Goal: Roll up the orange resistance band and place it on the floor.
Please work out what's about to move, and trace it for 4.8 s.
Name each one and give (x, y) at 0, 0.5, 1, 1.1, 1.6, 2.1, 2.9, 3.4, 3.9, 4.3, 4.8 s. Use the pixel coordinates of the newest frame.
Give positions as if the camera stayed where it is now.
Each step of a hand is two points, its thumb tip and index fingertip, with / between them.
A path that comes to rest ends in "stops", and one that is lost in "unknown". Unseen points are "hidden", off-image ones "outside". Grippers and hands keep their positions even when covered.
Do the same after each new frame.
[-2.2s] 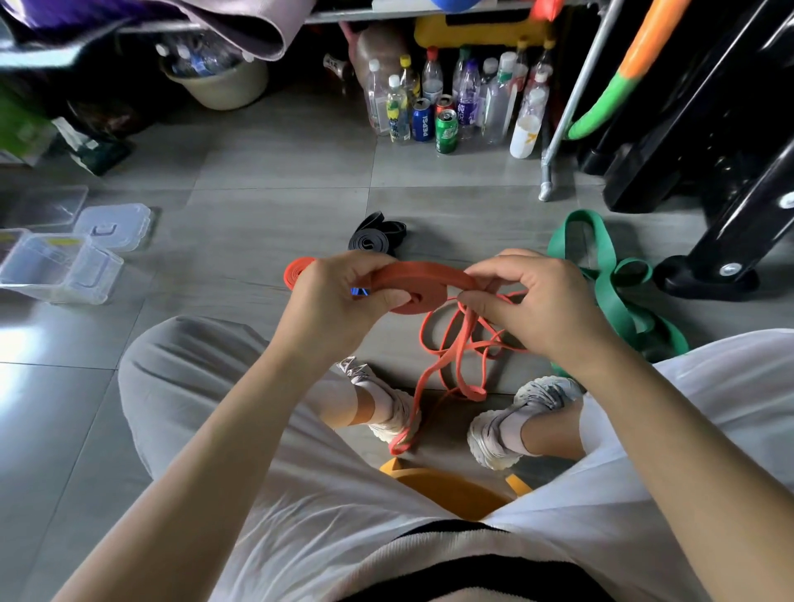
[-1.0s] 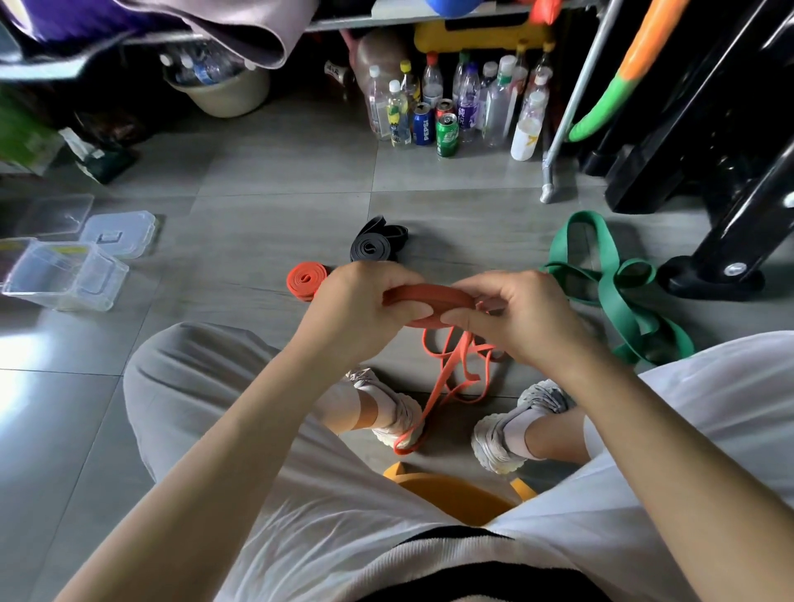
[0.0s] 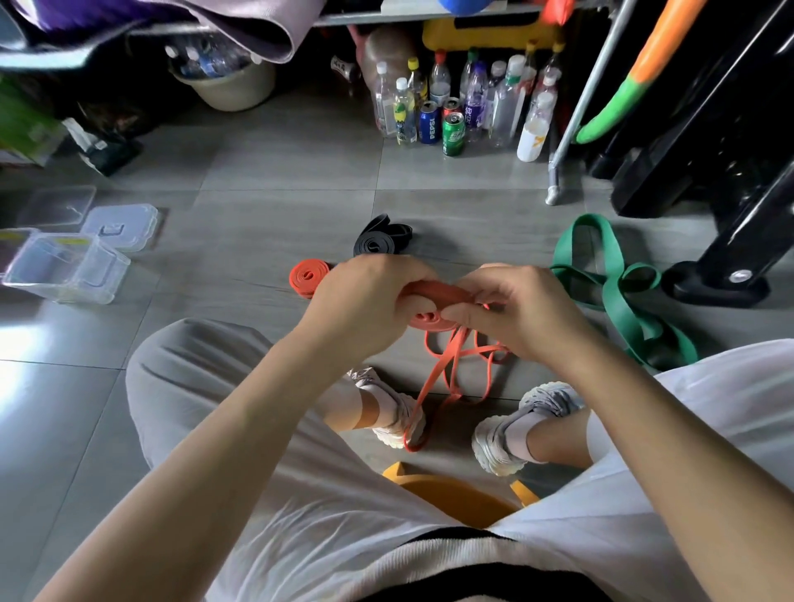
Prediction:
orange resistance band: (433, 305) (431, 300) (436, 316) (446, 325) (431, 308) (435, 309) (433, 300) (446, 327) (430, 279) (445, 324) (426, 296)
left hand: (427, 290)/(440, 275) (417, 299)/(429, 279) (421, 320)/(421, 272) (441, 329)/(444, 292) (412, 308)/(425, 288) (421, 310)/(416, 256) (399, 304)/(401, 273) (427, 317)/(434, 292) (403, 286)/(401, 271) (428, 307)/(437, 280) (386, 296)/(389, 276)
right hand: (443, 313)/(443, 299) (441, 321)/(436, 300) (446, 326)/(442, 317) (439, 331)/(441, 321) (453, 332)/(447, 309) (453, 320)/(451, 313) (462, 323)/(463, 303) (456, 336)/(446, 314) (464, 288)/(469, 264) (454, 322)/(441, 292) (467, 305)/(458, 277)

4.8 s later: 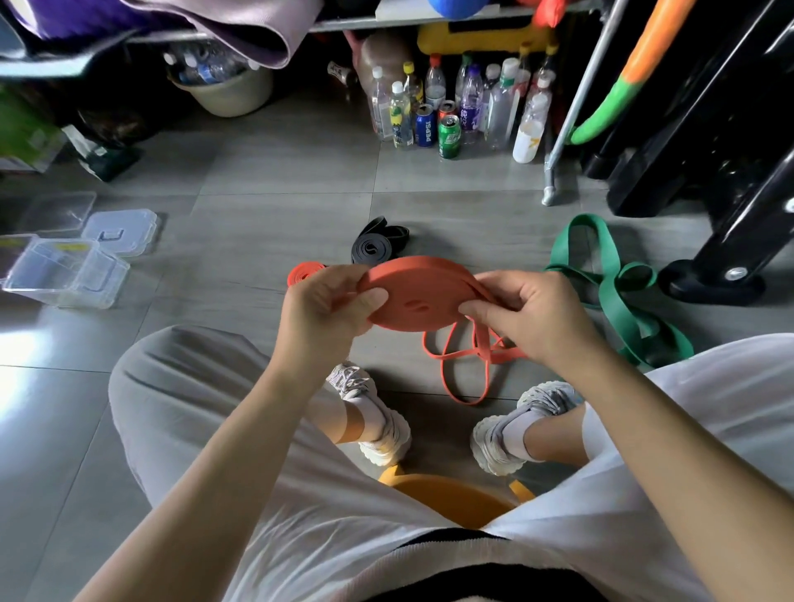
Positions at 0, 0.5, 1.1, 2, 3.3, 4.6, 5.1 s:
orange resistance band: (418, 294) (436, 332) (373, 324) (402, 343) (421, 324) (412, 304) (386, 249)
left hand: (379, 295)/(381, 275) (427, 326)/(432, 293) (368, 316)/(368, 310) (399, 338)/(387, 325) (403, 315)/(409, 305) (401, 293)/(389, 283) (366, 237)/(363, 228)
right hand: (458, 303)/(450, 276) (444, 331)/(442, 321) (481, 369)/(478, 362) (506, 333)/(513, 342) (458, 332)/(453, 308) (459, 296)/(454, 273) (441, 236)/(434, 219)

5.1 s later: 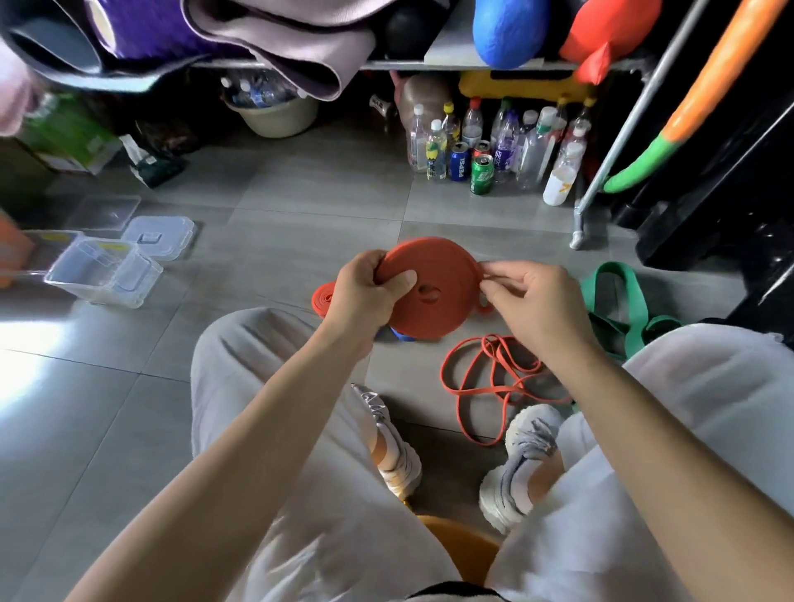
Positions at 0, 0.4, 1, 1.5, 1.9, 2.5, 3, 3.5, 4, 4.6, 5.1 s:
orange resistance band: (428, 288) (369, 220) (313, 243) (321, 288) (332, 293) (333, 298) stops
orange resistance band: (496, 379) (496, 379) (496, 379) (496, 379) (496, 379) (496, 379) (496, 379) (482, 375) (469, 225) (387, 254) (411, 250)
left hand: (409, 274)/(407, 265) (357, 197)/(352, 190) (310, 241)/(319, 251) (319, 307)/(323, 301) (328, 307)/(332, 306) (325, 310)/(318, 322) (392, 328)/(389, 327) (447, 325)/(445, 327) (455, 146)/(457, 142) (381, 207)/(388, 205) (393, 205)/(399, 191)
right hand: (482, 280)/(476, 263) (372, 215)/(403, 196) (311, 238)/(330, 252) (327, 283)/(342, 297) (345, 287)/(348, 280) (346, 294)/(352, 288) (437, 344)/(435, 340) (449, 307)/(446, 305) (443, 200)/(450, 193) (380, 219)/(368, 184) (391, 243)/(385, 225)

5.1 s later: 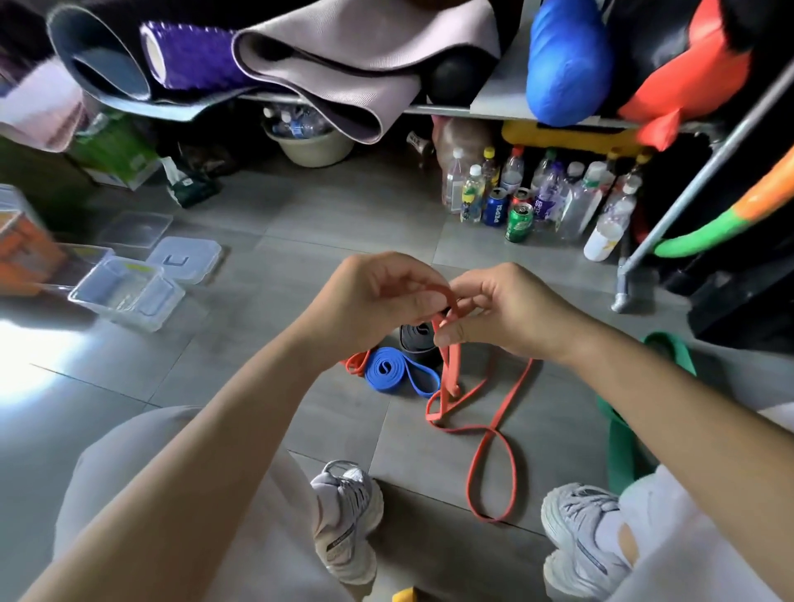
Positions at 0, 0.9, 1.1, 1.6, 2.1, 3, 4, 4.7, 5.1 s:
orange resistance band: (447, 325) (439, 305) (444, 312) (445, 349) (439, 287) (443, 302) (450, 336) (476, 293) (465, 314)
left hand: (438, 302)/(447, 290) (397, 295)/(415, 283) (407, 319)/(421, 314) (445, 361)/(426, 364) (430, 290)/(433, 277) (434, 314)/(441, 295) (452, 349)/(458, 332) (473, 310)/(475, 291) (453, 310)/(471, 300)
right hand: (431, 341)/(425, 317) (444, 336)/(434, 317) (455, 320)/(446, 312) (446, 356)/(437, 354) (441, 323)/(433, 299) (450, 327)/(446, 303) (455, 347)/(451, 345) (469, 307)/(464, 280) (463, 324)/(458, 307)

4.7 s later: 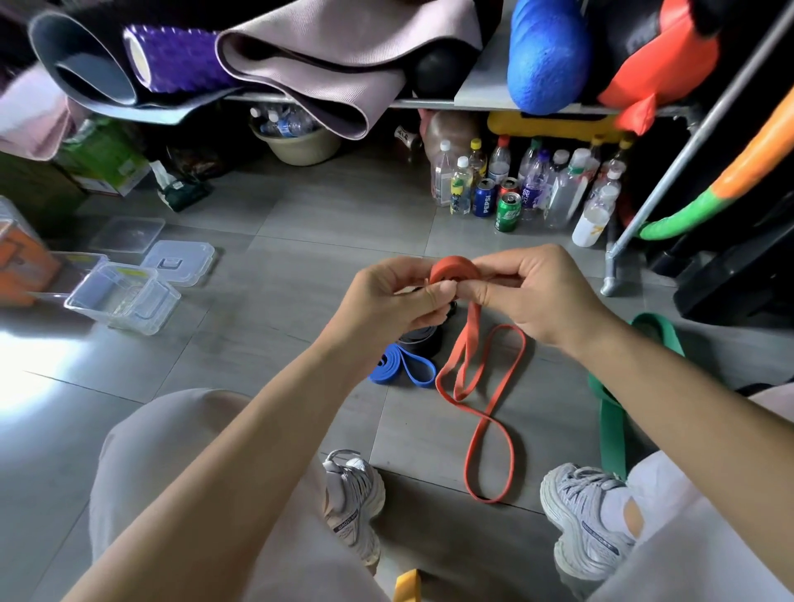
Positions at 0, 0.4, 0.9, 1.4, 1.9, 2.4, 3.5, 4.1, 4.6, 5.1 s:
orange resistance band: (454, 274) (446, 295) (459, 264) (463, 289) (457, 278) (464, 273) (448, 277) (399, 305) (402, 318) (415, 278)
left hand: (454, 292)/(455, 274) (436, 293)/(453, 283) (444, 264)/(455, 252) (463, 290)/(470, 285) (449, 279)/(456, 266) (448, 280)/(458, 261) (438, 284)/(451, 262) (387, 313)/(405, 297) (404, 327)/(410, 289) (405, 280)/(400, 260)
right hand: (450, 289)/(445, 264) (447, 307)/(442, 291) (460, 297)/(458, 278) (466, 309)/(465, 294) (457, 290)/(448, 270) (461, 293)/(459, 272) (454, 301)/(448, 277) (399, 326)/(396, 304) (397, 334)/(395, 320) (439, 311)/(425, 279)

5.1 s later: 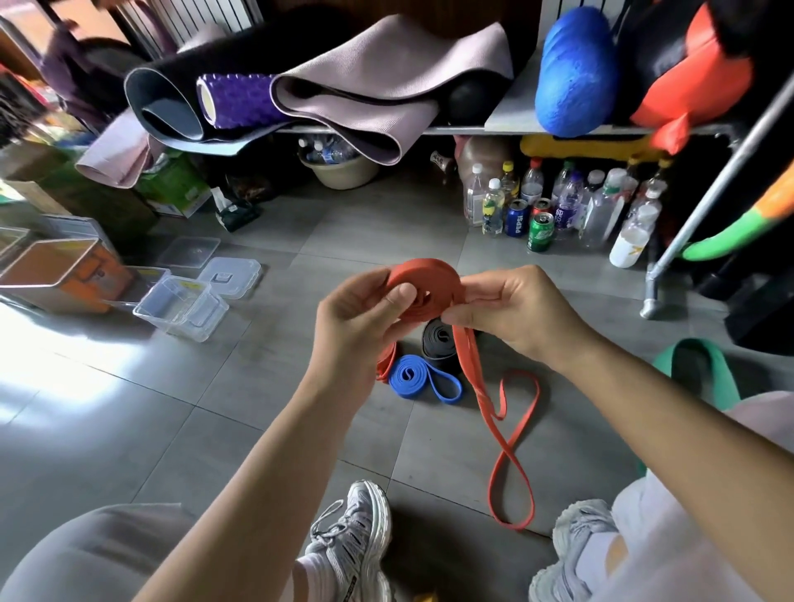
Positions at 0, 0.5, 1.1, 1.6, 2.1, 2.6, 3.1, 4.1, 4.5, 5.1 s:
orange resistance band: (423, 289) (450, 327) (433, 284) (442, 309) (442, 281) (436, 282) (442, 291) (442, 289) (447, 305) (435, 282)
left hand: (413, 290)/(411, 273) (443, 322)/(455, 302) (416, 289)/(424, 272) (434, 302)/(450, 288) (428, 283)/(432, 270) (425, 280)/(433, 258) (435, 301)/(419, 274) (427, 293)/(417, 276) (431, 297)/(447, 269) (425, 292)/(411, 268)
right hand: (444, 320)/(432, 291) (446, 332)/(438, 322) (452, 304)/(447, 273) (452, 321)/(447, 297) (461, 302)/(453, 262) (455, 317)/(451, 289) (462, 304)/(454, 272) (460, 299)/(455, 261) (455, 318)/(450, 288) (466, 296)/(460, 267)

